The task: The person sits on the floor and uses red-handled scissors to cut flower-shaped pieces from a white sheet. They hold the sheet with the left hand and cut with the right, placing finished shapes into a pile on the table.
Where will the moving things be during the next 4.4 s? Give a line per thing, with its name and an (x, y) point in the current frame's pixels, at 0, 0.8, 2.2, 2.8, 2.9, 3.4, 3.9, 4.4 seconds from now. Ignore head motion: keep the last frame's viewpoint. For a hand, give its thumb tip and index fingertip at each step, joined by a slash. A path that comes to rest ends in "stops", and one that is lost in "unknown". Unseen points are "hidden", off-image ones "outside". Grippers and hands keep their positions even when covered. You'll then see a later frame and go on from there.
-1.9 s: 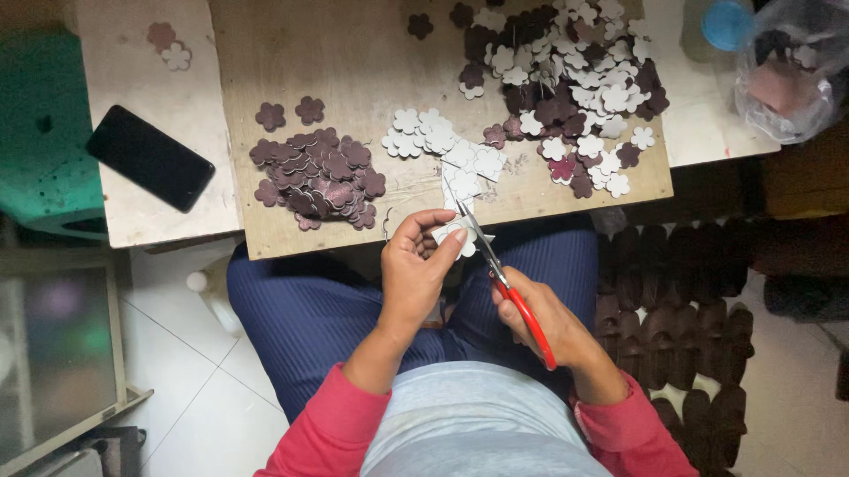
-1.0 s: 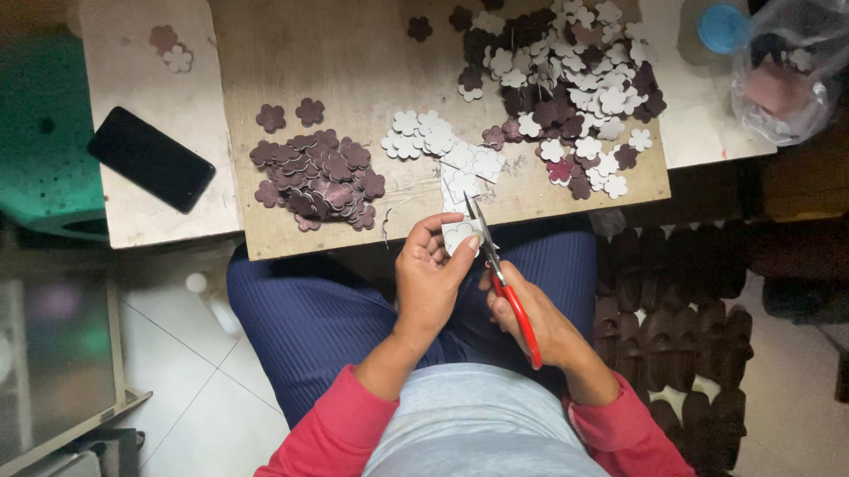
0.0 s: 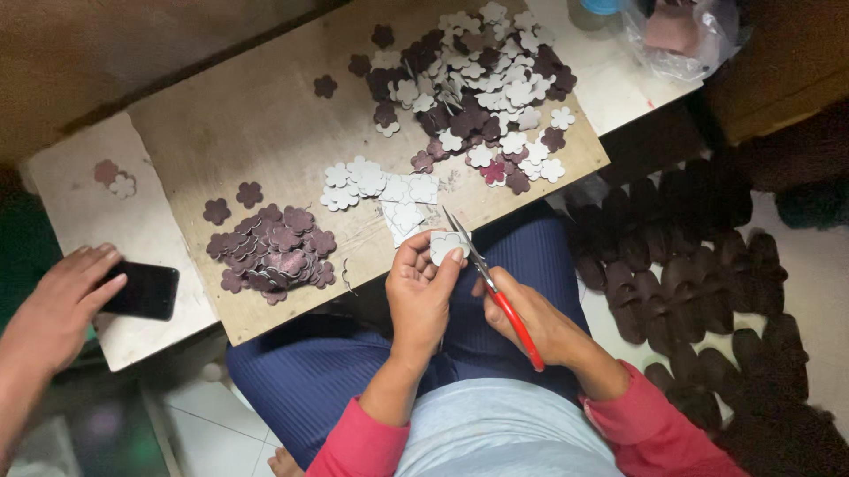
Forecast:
red-handled scissors: (492, 288) (485, 289) (470, 294) (462, 291) (459, 292) (459, 294) (463, 296) (465, 298)
white flower-pattern piece: (448, 246) (436, 245) (428, 251) (429, 260) (428, 262) (426, 266) (433, 270) (430, 273)
left hand: (455, 253)/(443, 233) (438, 256)/(423, 231) (421, 258)/(406, 238) (435, 270)/(432, 262) (435, 271)/(431, 266) (427, 266)/(421, 253) (436, 273)/(428, 255) (429, 274)/(420, 257)
right hand: (481, 308)/(481, 293) (481, 315)/(487, 304) (467, 318)/(465, 312) (463, 322)/(453, 306) (458, 322)/(452, 304) (456, 323)/(456, 314) (462, 327)/(444, 279) (460, 324)/(458, 310)

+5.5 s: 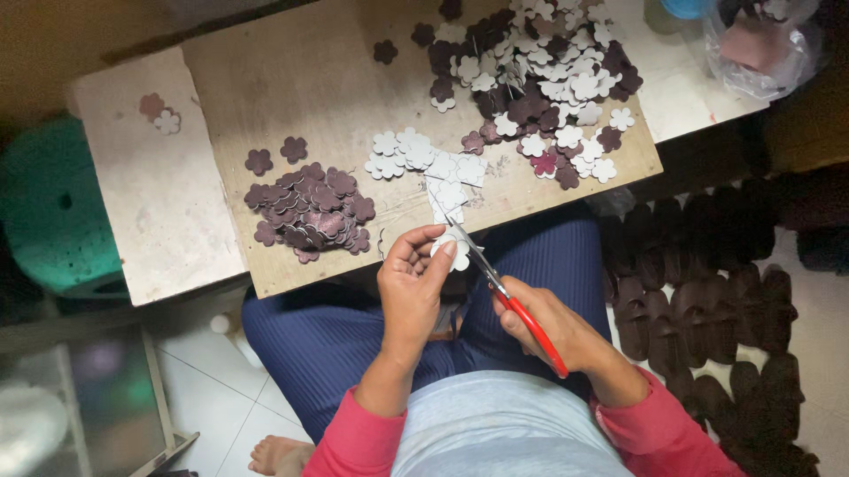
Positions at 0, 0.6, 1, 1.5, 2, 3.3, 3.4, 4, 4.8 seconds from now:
white flower-pattern piece: (454, 249) (463, 248) (461, 244) (457, 242) (462, 242) (457, 239) (457, 239) (477, 246) (479, 249)
left hand: (451, 247)/(442, 230) (470, 255)/(452, 229) (465, 253)/(446, 225) (456, 247)/(437, 219) (465, 253)/(446, 223) (449, 243)/(425, 213) (451, 244)/(426, 214) (476, 257)/(472, 242) (480, 259)/(475, 258)
right hand: (502, 314)/(504, 317) (497, 308)/(489, 293) (498, 308)/(498, 303) (501, 311)/(505, 309) (495, 310)/(489, 293) (494, 317)/(510, 309) (498, 315)/(503, 312) (505, 311)/(482, 290) (496, 310)/(489, 287)

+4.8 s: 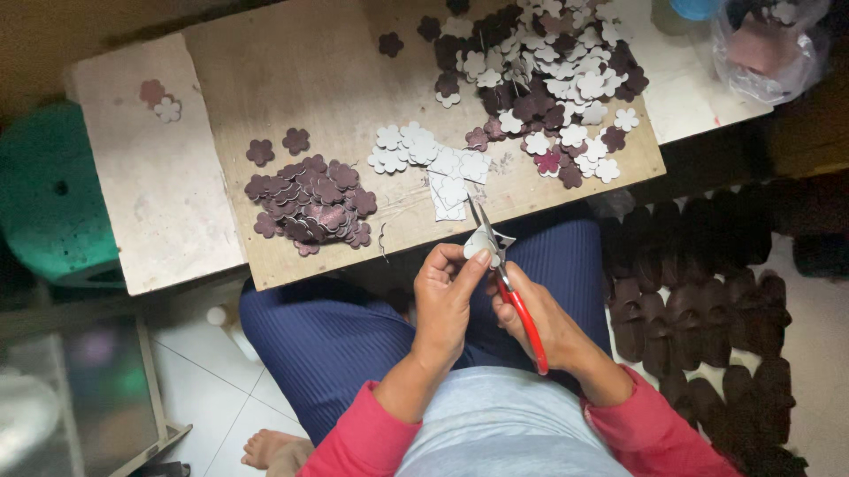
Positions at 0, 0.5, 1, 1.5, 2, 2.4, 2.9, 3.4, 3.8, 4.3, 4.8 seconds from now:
white flower-pattern piece: (482, 246) (480, 246) (482, 253) (479, 253) (474, 250) (467, 250) (458, 248) (458, 245) (461, 248) (459, 243) (454, 238)
left hand: (482, 257)/(477, 255) (483, 253)/(478, 250) (482, 254)/(476, 239) (479, 254)/(469, 234) (473, 251)/(458, 230) (465, 247)/(449, 227) (458, 244)/(442, 224) (469, 251)/(449, 221) (472, 254)/(454, 226) (466, 251)/(449, 222) (459, 247)/(440, 219)
right hand: (498, 307)/(490, 284) (497, 306)/(495, 290) (503, 313)/(486, 257) (509, 309)/(487, 286) (504, 306)/(500, 301) (506, 309)/(505, 307) (507, 311)/(506, 312) (493, 308)/(496, 301) (495, 308)/(496, 298) (500, 307)/(503, 305) (499, 311)/(506, 308)

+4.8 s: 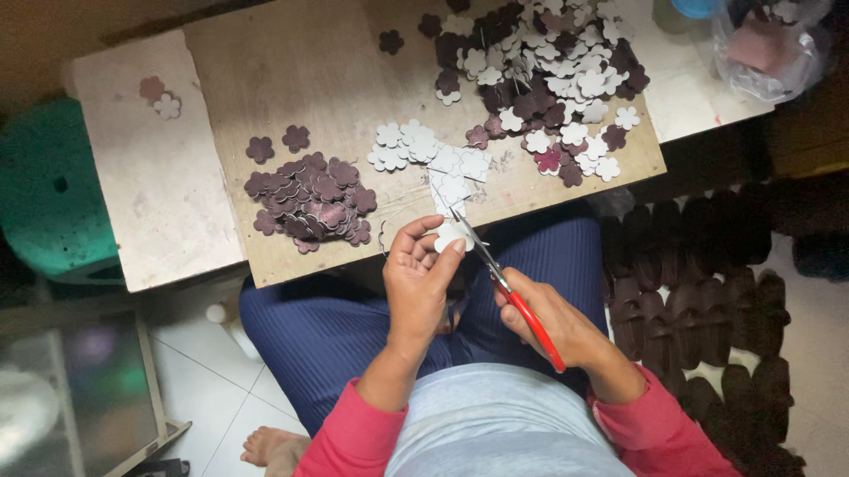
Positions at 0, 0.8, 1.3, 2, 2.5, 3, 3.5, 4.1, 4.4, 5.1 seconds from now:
red-handled scissors: (504, 285) (504, 289) (504, 289) (505, 280) (505, 281) (505, 280) (507, 280) (507, 280) (507, 280) (510, 261)
white flower-pattern piece: (454, 237) (450, 233) (448, 232) (474, 247) (479, 248) (477, 249) (479, 252) (471, 252) (467, 250) (450, 225)
left hand: (458, 246)/(440, 218) (445, 238)/(424, 212) (444, 235)/(424, 211) (473, 252)/(468, 240) (482, 257)/(478, 257) (478, 254)/(468, 234) (480, 257)/(472, 235) (471, 256)/(461, 232) (467, 252)/(455, 229) (443, 237)/(435, 213)
right hand: (499, 310)/(506, 307) (494, 314)/(511, 311) (498, 312)/(512, 316) (509, 306)/(491, 299) (498, 309)/(497, 297) (498, 307)/(495, 292) (504, 307)/(496, 292) (501, 305)/(505, 299) (502, 306)/(510, 301) (504, 284)/(514, 290)

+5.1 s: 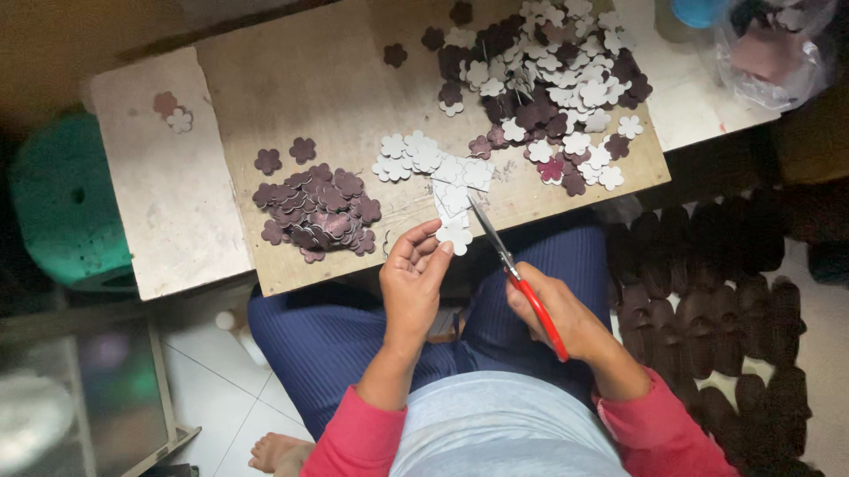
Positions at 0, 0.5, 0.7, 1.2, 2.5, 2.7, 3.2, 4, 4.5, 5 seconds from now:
white flower-pattern piece: (454, 236) (427, 208) (410, 162) hidden hidden hidden hidden hidden hidden hidden
white flower-pattern piece: (454, 199) (454, 199) (454, 199) (465, 199) (470, 243) (471, 244) (468, 245) (468, 240) stops
left hand: (447, 247)/(439, 223) (423, 220)/(410, 200) (407, 183)/(384, 161) (470, 210)/(452, 183) (470, 246)/(448, 221) (472, 246)/(450, 220) (468, 245)/(449, 218) (482, 249)/(460, 210) (486, 256)/(461, 214) (482, 252)/(449, 208)
right hand: (507, 294)/(517, 300) (507, 273)/(509, 289) (510, 273)/(510, 288) (500, 280)/(505, 267) (500, 299)/(486, 283) (502, 301)/(494, 289) (509, 307)/(504, 301) (509, 307)/(496, 295) (516, 309)/(500, 291) (514, 310)/(509, 305)

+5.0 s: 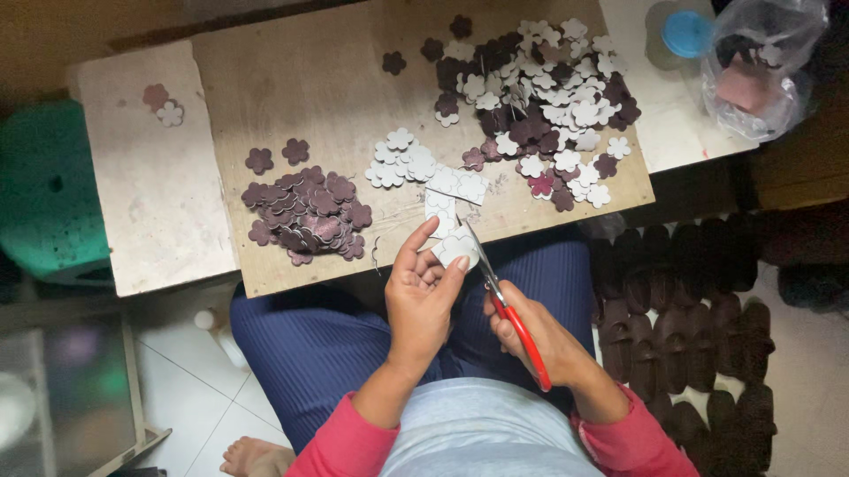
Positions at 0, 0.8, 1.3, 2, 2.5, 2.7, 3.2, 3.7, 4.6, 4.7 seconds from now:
white flower-pattern piece: (455, 249) (455, 247) (453, 248) (459, 258) (481, 266) (485, 268) (483, 265) (486, 276) (472, 274) (469, 274)
left hand: (466, 263)/(435, 218) (453, 259)/(422, 214) (449, 257)/(415, 213) (457, 265)/(442, 239) (480, 275)/(467, 267) (484, 277)/(469, 272) (483, 272)/(468, 260) (489, 277)/(472, 257) (472, 273)/(463, 249) (468, 271)/(461, 249)
right hand: (494, 322)/(491, 317) (496, 330)/(505, 327) (492, 332)/(514, 329) (501, 328)/(486, 321) (500, 333)/(483, 292) (500, 335)/(483, 295) (503, 329)/(491, 306) (513, 333)/(485, 282) (510, 334)/(498, 322) (507, 332)/(501, 326)

